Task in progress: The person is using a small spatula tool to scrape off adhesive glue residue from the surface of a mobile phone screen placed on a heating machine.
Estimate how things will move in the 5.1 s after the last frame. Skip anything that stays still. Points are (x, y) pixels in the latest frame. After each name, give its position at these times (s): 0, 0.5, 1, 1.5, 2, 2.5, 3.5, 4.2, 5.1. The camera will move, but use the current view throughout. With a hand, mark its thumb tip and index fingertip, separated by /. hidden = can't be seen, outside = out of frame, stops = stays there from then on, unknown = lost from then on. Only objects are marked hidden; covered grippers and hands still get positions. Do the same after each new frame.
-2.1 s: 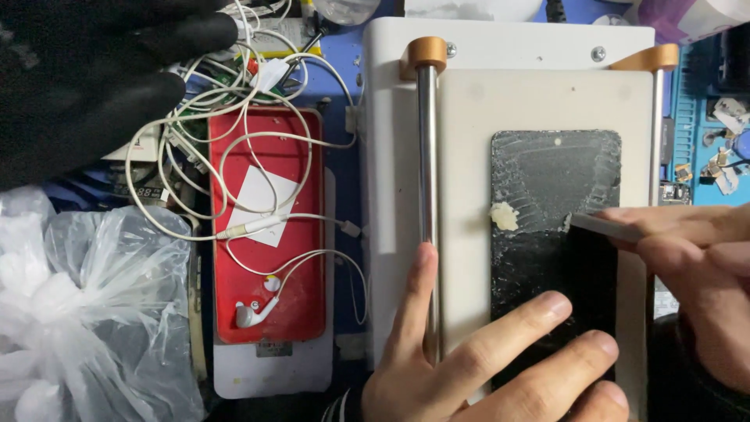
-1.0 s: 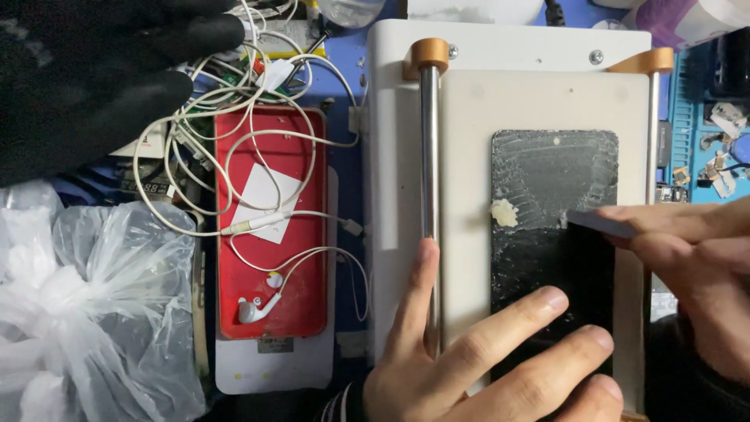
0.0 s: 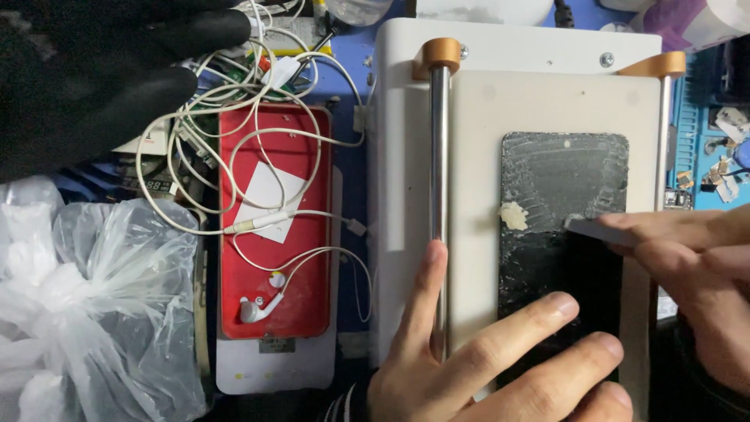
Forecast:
small flat metal spatula: (605, 232) (610, 227) (616, 231) (611, 226) (620, 236) (619, 235) (606, 235) (593, 241) (609, 234)
right hand: (643, 295)/(652, 261) (635, 296)/(653, 245) (661, 276)/(642, 254) (666, 242)/(641, 247) (657, 280)/(646, 257) (636, 302)/(627, 253) (657, 266)/(640, 256) (622, 315)/(629, 261) unknown

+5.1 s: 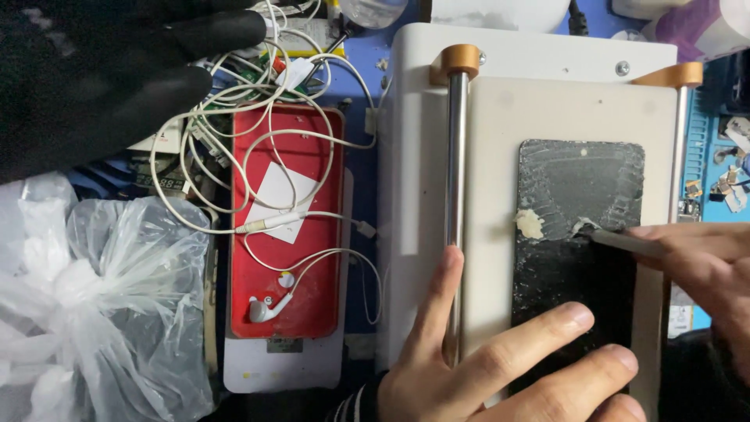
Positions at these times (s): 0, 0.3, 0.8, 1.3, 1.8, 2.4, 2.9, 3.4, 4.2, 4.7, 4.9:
small flat metal spatula: (618, 239) (624, 236) (626, 235) (629, 242) (627, 236) (610, 226) (644, 236) (616, 241) (606, 232) (605, 242) (620, 243)

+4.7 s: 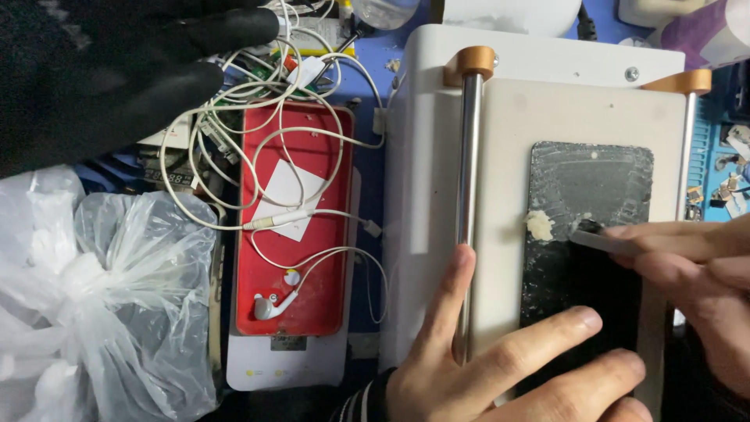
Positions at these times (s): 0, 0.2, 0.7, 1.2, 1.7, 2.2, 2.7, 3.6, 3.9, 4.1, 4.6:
small flat metal spatula: (607, 244) (620, 246) (621, 242) (617, 245) (605, 239) (593, 240) (598, 243) (619, 250) (622, 251) (607, 245) (604, 243)
right hand: (653, 313)/(648, 273) (620, 315)/(615, 274) (673, 252)/(638, 262) (639, 306)/(634, 265) (662, 281)/(649, 271) (639, 298)/(650, 262) (632, 318)/(622, 270) (621, 324)/(630, 274) (617, 331)/(612, 284) (637, 315)/(627, 261) (648, 298)/(634, 266)

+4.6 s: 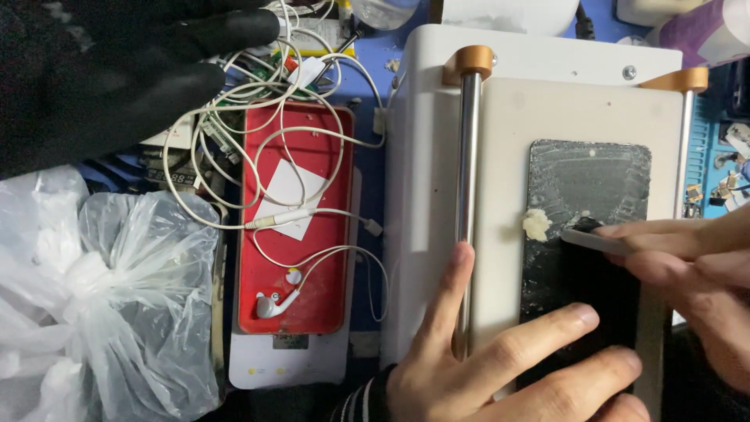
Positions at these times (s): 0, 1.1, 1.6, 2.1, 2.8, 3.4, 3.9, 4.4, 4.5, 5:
small flat metal spatula: (598, 243) (620, 243) (604, 245) (611, 240) (603, 225) (614, 226) (603, 222) (603, 220) (622, 231) (606, 226)
right hand: (641, 296)/(627, 264) (632, 286)/(639, 281) (618, 307)/(600, 271) (642, 279)/(615, 253) (619, 293)/(619, 251) (649, 253)/(621, 234) (644, 246)/(631, 257) (651, 255)/(674, 244) (654, 274)/(643, 254) (653, 261)/(650, 247)

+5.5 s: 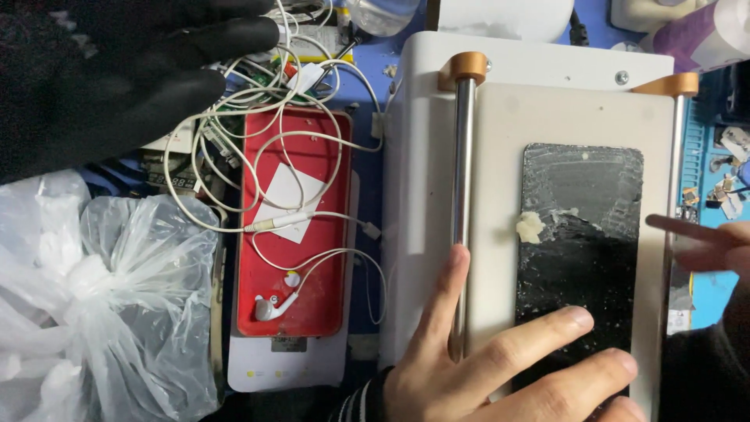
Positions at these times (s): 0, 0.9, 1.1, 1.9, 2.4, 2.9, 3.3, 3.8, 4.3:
small flat metal spatula: (607, 232) (618, 237) (619, 240) (608, 239) (589, 237) (587, 236) (614, 240) (600, 239) (592, 239)
left hand: (632, 378)/(626, 360) (595, 377)/(622, 364) (596, 375)/(618, 360) (596, 374)/(622, 354) (599, 376)/(620, 353) (618, 379)/(623, 350) stops

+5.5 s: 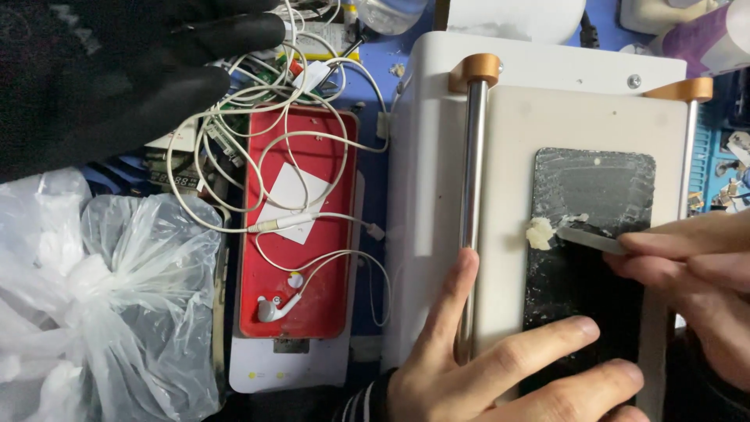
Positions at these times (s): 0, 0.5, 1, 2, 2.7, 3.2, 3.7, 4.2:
small flat metal spatula: (594, 240) (595, 255) (611, 252) (603, 238) (590, 233) (596, 233) (612, 240) (603, 239)
right hand: (662, 294)/(637, 265) (655, 294)/(661, 272) (664, 277)/(660, 260) (642, 292)/(644, 258) (649, 273)/(636, 252) (661, 276)/(655, 245) (665, 270)/(662, 257) (638, 300)/(639, 265)

